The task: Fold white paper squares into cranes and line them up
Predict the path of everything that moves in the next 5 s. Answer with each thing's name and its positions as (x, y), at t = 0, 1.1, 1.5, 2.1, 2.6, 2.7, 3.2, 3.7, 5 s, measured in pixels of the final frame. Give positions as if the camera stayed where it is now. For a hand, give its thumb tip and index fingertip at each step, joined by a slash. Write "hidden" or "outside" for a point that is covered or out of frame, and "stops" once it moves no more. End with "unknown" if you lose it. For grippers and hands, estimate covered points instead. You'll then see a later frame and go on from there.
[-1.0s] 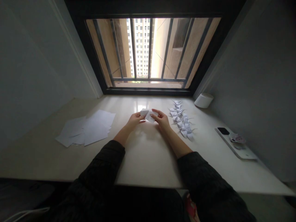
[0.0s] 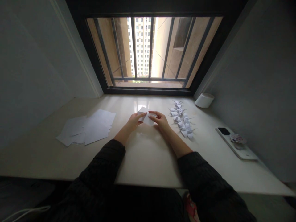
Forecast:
right hand: (150, 117)/(149, 112) (151, 115)/(154, 108) (152, 114)/(153, 109) (150, 115)/(152, 109) (150, 116)/(149, 112) (149, 117)/(149, 112) (149, 118)/(148, 113) (149, 117)/(149, 114) (152, 114)/(152, 110)

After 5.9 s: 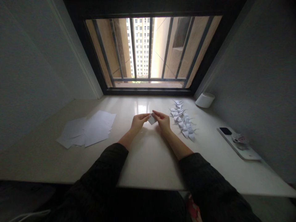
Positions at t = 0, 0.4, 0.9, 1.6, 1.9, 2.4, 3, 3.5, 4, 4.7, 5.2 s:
partly folded white paper square: (152, 119) (152, 119) (151, 115) (152, 115) (152, 115) (149, 116) (152, 118) (150, 112) (149, 111) (149, 111) (153, 121)
left hand: (151, 116)/(151, 114) (150, 118)/(150, 118) (148, 115)/(149, 117) (148, 116)/(149, 119) (149, 116)/(148, 119) (146, 116)/(146, 118) (152, 121)/(151, 124) (148, 116)/(149, 118) (149, 116)/(149, 117) (147, 114)/(149, 118) (150, 119)/(149, 123)
right hand: (153, 114)/(153, 111) (153, 115)/(153, 111) (151, 116)/(151, 117) (150, 117)/(150, 118) (151, 117)/(151, 118) (154, 115)/(152, 119) (155, 113)/(154, 116) (150, 117)/(151, 117) (152, 116)/(152, 118) (155, 114)/(153, 114) (152, 117)/(151, 117)

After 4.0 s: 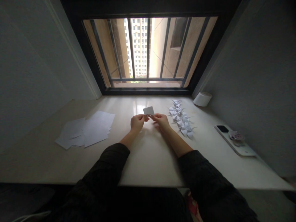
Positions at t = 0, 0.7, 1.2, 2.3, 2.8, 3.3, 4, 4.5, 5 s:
partly folded white paper square: (148, 111) (148, 111) (152, 121) (147, 116) (146, 113) (148, 112) stops
left hand: (148, 115)/(148, 117) (146, 113)/(148, 117) (149, 119)/(148, 122) (144, 112)/(145, 117) (146, 114)/(146, 117) (148, 115)/(148, 110) (149, 116)/(148, 112) stops

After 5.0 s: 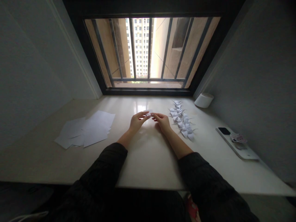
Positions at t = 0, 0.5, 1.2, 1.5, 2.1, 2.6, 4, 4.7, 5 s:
left hand: (150, 117)/(149, 113) (147, 114)/(147, 115) (146, 113)/(145, 112) (146, 113)/(144, 114) (146, 114)/(145, 115) (146, 114)/(144, 115) (148, 116)/(143, 113) (149, 117)/(148, 114) (148, 115)/(146, 113)

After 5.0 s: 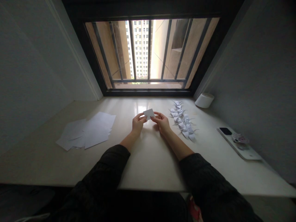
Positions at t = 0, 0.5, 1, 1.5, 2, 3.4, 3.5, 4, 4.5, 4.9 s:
partly folded white paper square: (148, 113) (146, 114) (146, 119) (147, 116) (147, 116) (150, 114) stops

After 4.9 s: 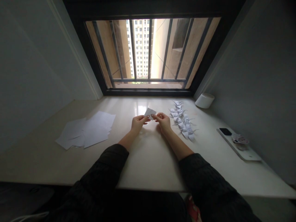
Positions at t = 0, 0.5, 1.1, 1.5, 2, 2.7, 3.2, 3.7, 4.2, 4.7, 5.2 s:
left hand: (149, 116)/(150, 117) (150, 116)/(152, 118) (149, 116)/(150, 119) (146, 115)/(148, 117) (146, 116)/(144, 112) (147, 116)/(147, 113) (147, 116)/(145, 112) (148, 116)/(147, 112) (148, 116)/(147, 112) (148, 116)/(144, 115) (150, 118)/(149, 117)
right hand: (153, 115)/(158, 117) (155, 114)/(159, 115) (151, 118)/(157, 115) (153, 116)/(156, 116) (151, 117)/(153, 109) (151, 117)/(151, 114) (151, 116)/(152, 114) (153, 114)/(153, 114) (153, 115)/(154, 113) (153, 114)/(159, 116) (151, 116)/(155, 115)

